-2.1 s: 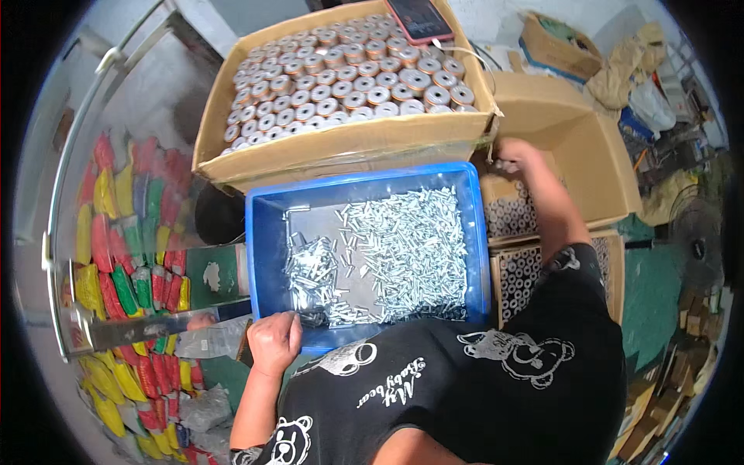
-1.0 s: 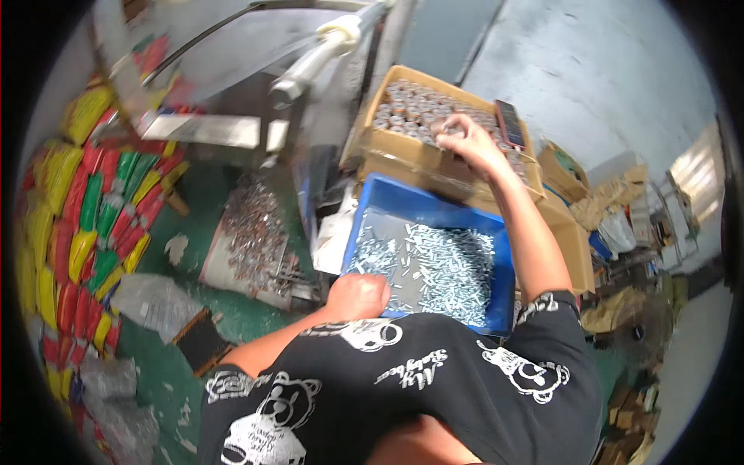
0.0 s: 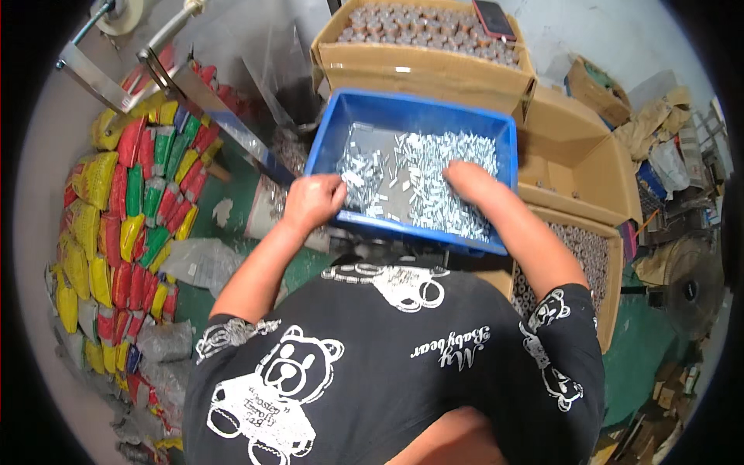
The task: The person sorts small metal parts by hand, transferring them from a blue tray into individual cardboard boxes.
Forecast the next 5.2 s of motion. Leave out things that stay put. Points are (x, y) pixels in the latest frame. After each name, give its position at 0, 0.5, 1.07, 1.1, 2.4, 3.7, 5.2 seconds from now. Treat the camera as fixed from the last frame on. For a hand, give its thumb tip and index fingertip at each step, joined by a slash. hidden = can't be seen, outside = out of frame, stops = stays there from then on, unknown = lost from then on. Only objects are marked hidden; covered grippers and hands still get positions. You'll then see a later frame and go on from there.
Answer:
left hand: (345, 185)/(334, 192) (347, 186)/(337, 192) (362, 193)/(357, 200) (367, 195)/(362, 200) (339, 185)/(333, 188) (330, 199)/(328, 203) (352, 191)/(344, 199)
right hand: (454, 189)/(453, 181) (453, 171)/(455, 168) (384, 143)/(393, 140) (386, 145)/(396, 141) (567, 292)/(569, 292) (501, 179)/(502, 182) (425, 148)/(419, 136)

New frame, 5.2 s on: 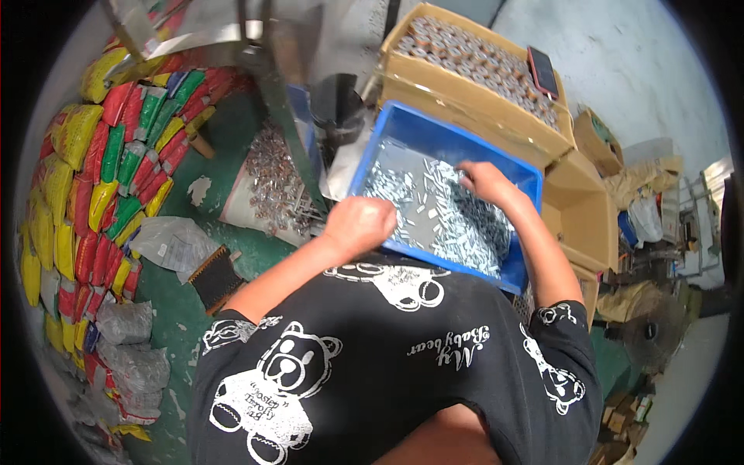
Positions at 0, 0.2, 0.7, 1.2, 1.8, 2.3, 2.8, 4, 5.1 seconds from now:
left hand: (391, 213)/(379, 219) (386, 208)/(373, 212) (383, 207)/(370, 210) (388, 208)/(375, 213) (396, 215)/(385, 221) (398, 218)/(387, 224) (399, 219)/(387, 224) (410, 225)/(400, 226) (379, 201)/(367, 204)
right hand: (456, 178)/(451, 164) (469, 222)/(465, 207) (468, 208)/(465, 206) (471, 207)/(468, 200) (457, 202)/(458, 187) (416, 205)/(414, 187) (467, 202)/(462, 193) (432, 170)/(429, 164) (563, 313)/(563, 310)

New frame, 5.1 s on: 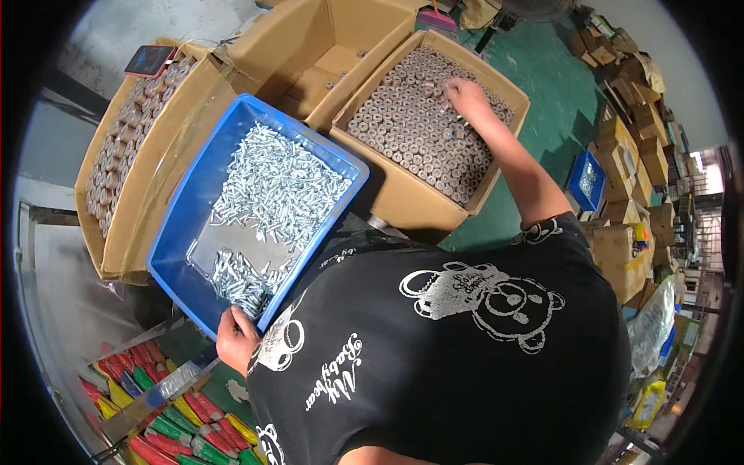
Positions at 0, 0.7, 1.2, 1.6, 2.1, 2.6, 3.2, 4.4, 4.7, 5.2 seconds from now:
left hand: (232, 308)/(236, 315) (240, 319)/(245, 326) (247, 334)/(251, 337) (249, 326)/(251, 328) (248, 313)/(252, 326) (248, 301)/(253, 312) (244, 300)/(252, 309) (238, 304)/(244, 312) (250, 293)/(254, 298) (254, 293)/(258, 299)
right hand: (439, 91)/(436, 88) (432, 128)/(431, 119) (301, 111)/(304, 111) (322, 109)/(327, 110) (138, 109)/(134, 102) (140, 115)/(128, 106) (186, 260)/(173, 260) (213, 192)/(216, 200) (221, 234)/(217, 235) (172, 287)/(176, 281)

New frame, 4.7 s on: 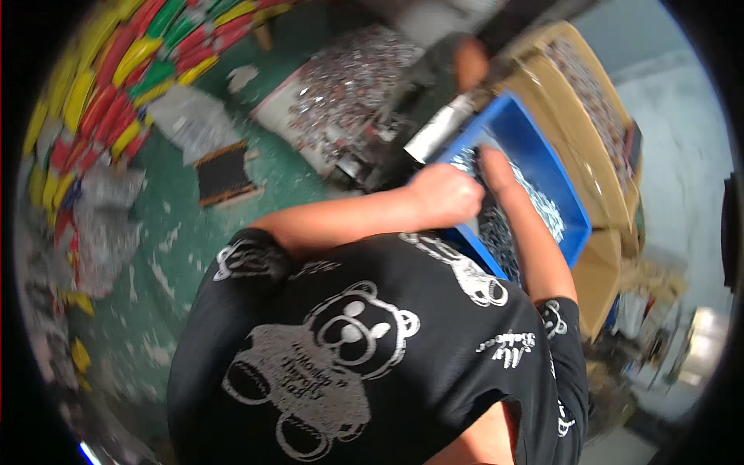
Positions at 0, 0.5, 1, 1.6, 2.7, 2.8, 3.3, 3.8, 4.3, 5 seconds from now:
left hand: (470, 205)/(460, 203) (470, 211)/(458, 208) (454, 191)/(440, 188) (451, 178)/(439, 173) (432, 182)/(422, 183) (429, 181)/(420, 183) (449, 193)/(438, 194) (462, 202)/(447, 201) (459, 203)/(443, 202) (458, 190)/(441, 189)
right hand: (484, 156)/(482, 150) (486, 110)/(485, 114) (561, 240)/(561, 229) (525, 333)/(530, 331) (513, 213)/(513, 209) (524, 206)/(523, 202) (623, 169)/(616, 160) (581, 102)/(591, 95) (578, 77)/(585, 65) (508, 241)/(508, 223)

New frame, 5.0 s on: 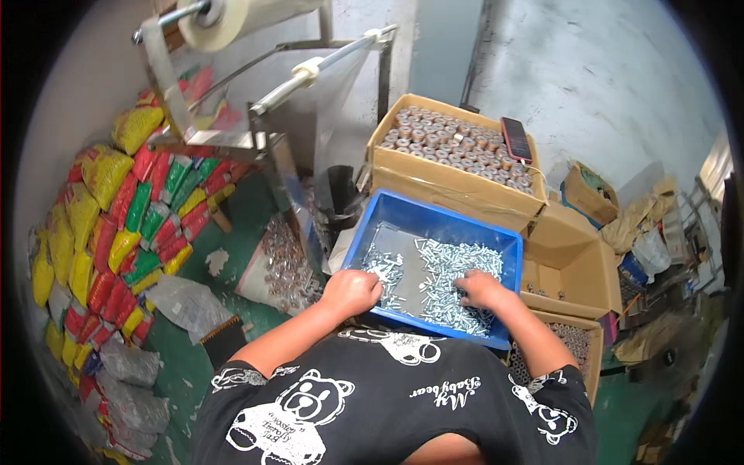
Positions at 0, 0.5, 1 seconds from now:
right hand: (464, 299)/(457, 285) (457, 283)/(451, 281) (463, 255)/(465, 258)

